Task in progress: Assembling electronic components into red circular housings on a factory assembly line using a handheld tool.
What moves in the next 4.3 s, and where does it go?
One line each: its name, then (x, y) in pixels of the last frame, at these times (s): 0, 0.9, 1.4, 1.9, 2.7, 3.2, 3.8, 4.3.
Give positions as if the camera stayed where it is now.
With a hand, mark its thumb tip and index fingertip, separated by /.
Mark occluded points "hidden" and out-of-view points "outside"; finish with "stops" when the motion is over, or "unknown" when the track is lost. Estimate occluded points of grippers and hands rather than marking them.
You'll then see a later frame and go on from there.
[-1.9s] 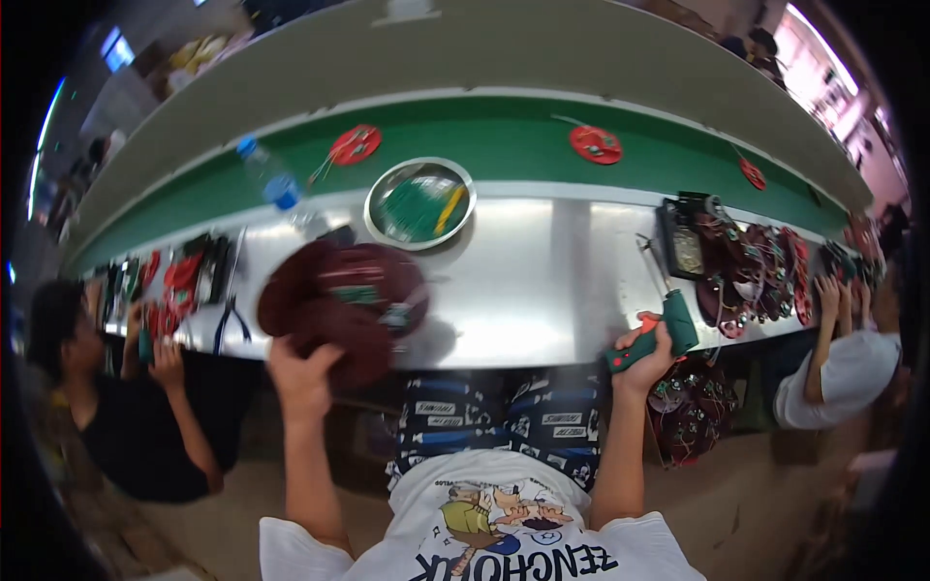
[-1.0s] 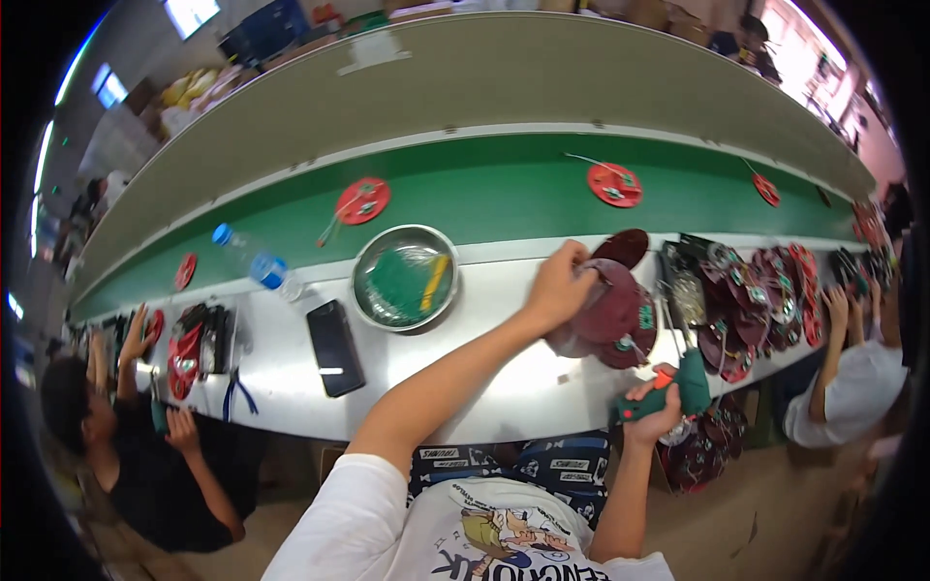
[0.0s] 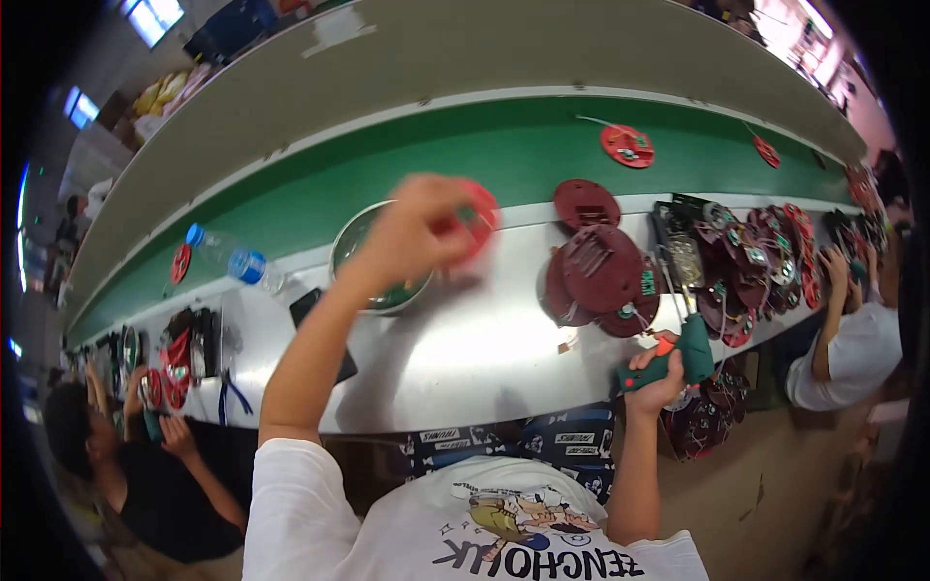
green soldering gun: (690, 346) (690, 341) (623, 376) (591, 395) (608, 386) (601, 392) (599, 393) (605, 388)
red round housing with circuit board: (464, 221) (478, 338) stops
left hand: (457, 235)/(467, 202) (396, 255)/(391, 253) (461, 334)/(461, 326) (472, 350)/(471, 344) (472, 351)/(471, 344) (465, 349)/(467, 340) (476, 350)/(476, 343) (476, 348)/(478, 341)
right hand: (680, 350)/(664, 334) (680, 346)/(661, 332) (608, 397)/(601, 368) (574, 416)/(576, 391) (591, 411)/(584, 382) (585, 412)/(581, 385) (581, 413)/(580, 397) (589, 409)/(583, 380)

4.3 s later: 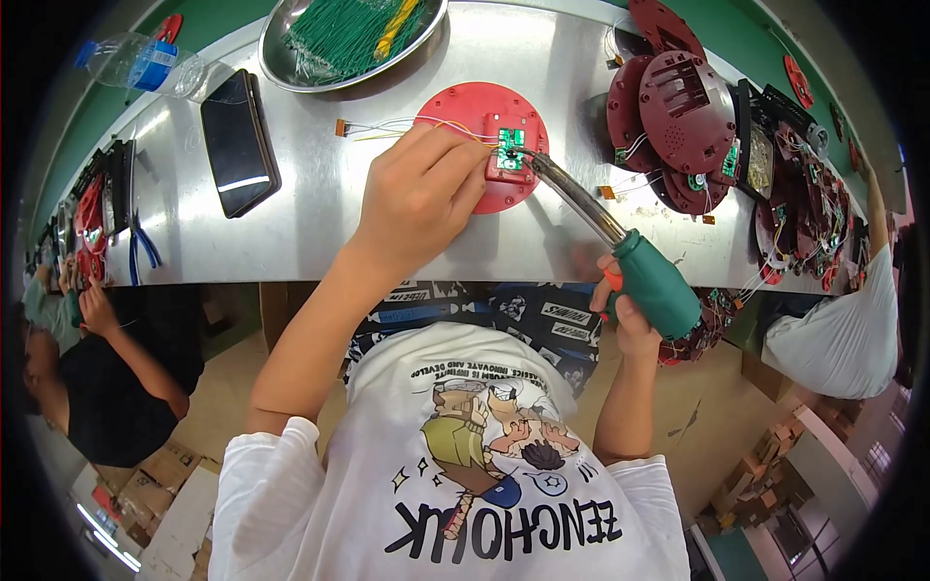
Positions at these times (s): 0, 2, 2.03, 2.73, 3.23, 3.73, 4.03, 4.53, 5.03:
green soldering gun: (645, 275) (751, 276) (751, 275) (755, 274) (658, 269) (658, 264) (622, 246) (648, 266) (607, 271)
maroon round housing with circuit board: (687, 112) (529, 186) (524, 186) (473, 138) stops
left hand: (476, 163)/(485, 151) (465, 185)/(468, 128) (473, 186)/(471, 124) (476, 173)/(471, 96) (430, 123)/(432, 118) (390, 14)/(384, 9) (355, 19)/(346, 21) outside (455, 153)/(456, 145)
right hand: (619, 298)/(614, 251) (743, 274)/(730, 244) (743, 274)/(730, 245) (744, 275)/(728, 246) (639, 300)/(625, 250) (635, 292)/(615, 254) (602, 266)/(600, 233) (608, 286)/(611, 243) (581, 291)/(583, 257)

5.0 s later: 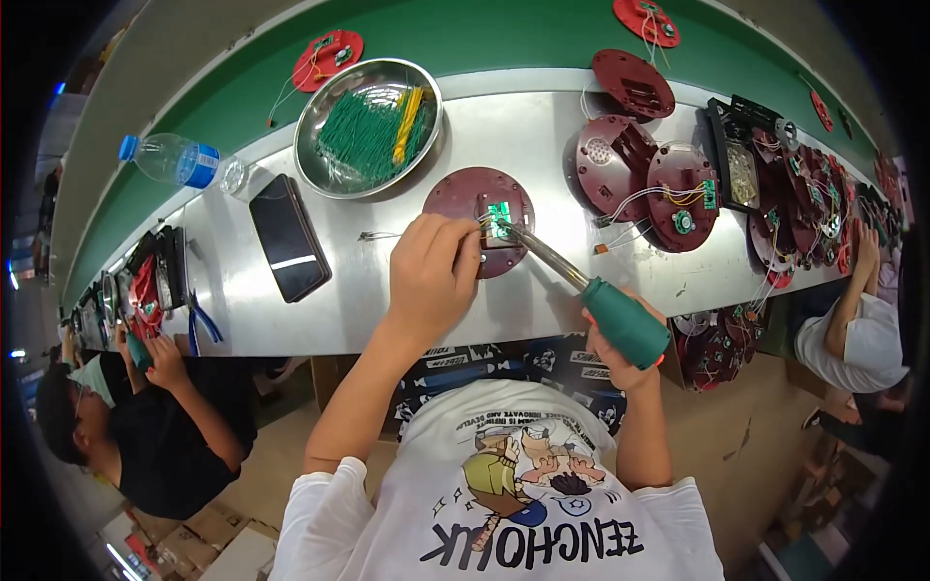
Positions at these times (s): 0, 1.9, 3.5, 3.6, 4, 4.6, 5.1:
green soldering gun: (616, 314) (626, 315) (642, 315) (642, 314) (649, 305) (697, 298) (640, 235)
maroon round housing with circuit board: (480, 221) (480, 221) (480, 221) (480, 221) (481, 220) outside outside
red round housing with circuit board: (327, 60) (327, 60) (327, 60) (327, 60) (327, 60) (327, 60) (511, 19)
left hand: (471, 236)/(471, 229) (474, 229)/(472, 224) (475, 244)/(482, 226) (475, 244)/(482, 225) (474, 242)/(474, 207) (458, 3)/outside (484, 8)/outside
right hand: (596, 334)/(594, 305) (598, 339)/(599, 315) (605, 341)/(604, 309) (606, 339)/(604, 306) (623, 332)/(613, 297) (662, 311)/(669, 282) (602, 264)/(606, 255)

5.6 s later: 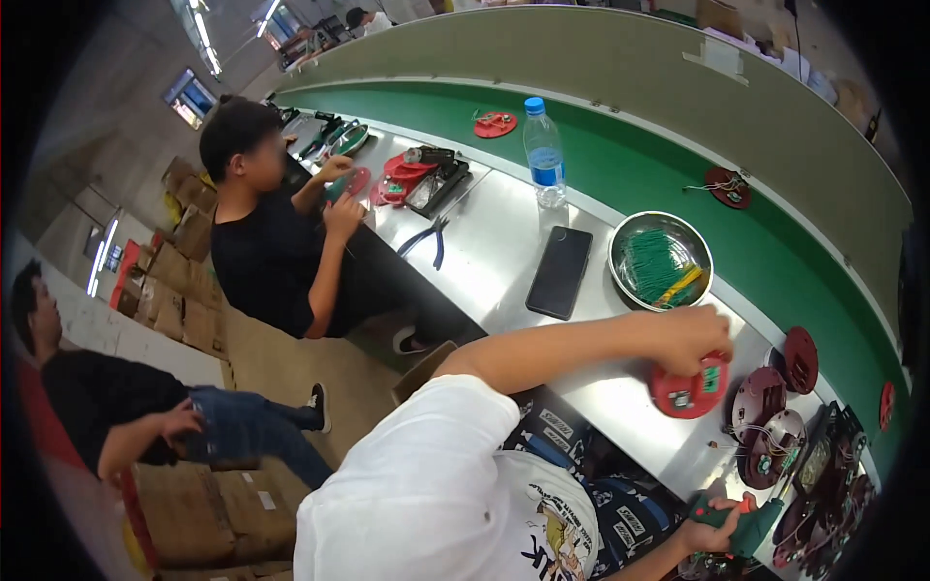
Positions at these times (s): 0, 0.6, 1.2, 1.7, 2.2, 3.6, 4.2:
green soldering gun: (748, 523) (750, 511) (750, 509) (753, 511) (736, 500) (709, 494) (705, 492)
red round housing with circuit board: (689, 381) (659, 374) stops
left hand: (691, 362)/(719, 355) (643, 243)/(639, 237) (642, 223)/(641, 217) (648, 222)/(651, 220) (663, 302)/(672, 299) (644, 383)/(647, 379) (636, 365)/(648, 346)
right hand: (737, 501)/(747, 484) (730, 501)/(744, 486) (731, 498)/(742, 484) (733, 499)/(742, 486) (713, 503)/(720, 480) (683, 493)/(689, 474) (681, 492)/(693, 471)

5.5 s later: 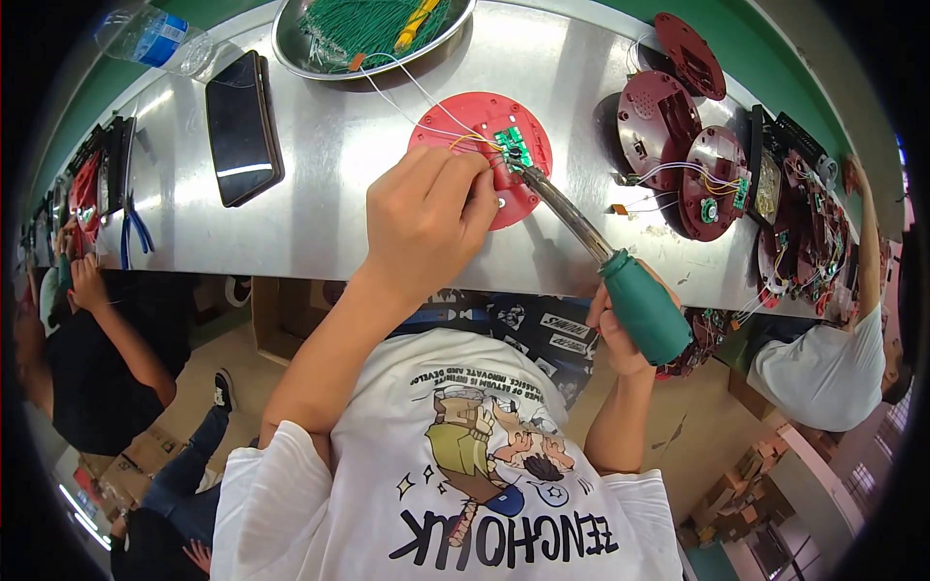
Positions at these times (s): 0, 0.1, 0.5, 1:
green soldering gun: (635, 298) (639, 294) (661, 298) (708, 293)
right hand: (599, 312)/(604, 287) (602, 310)/(603, 285) (629, 317)/(624, 271) (682, 311)/(669, 265)

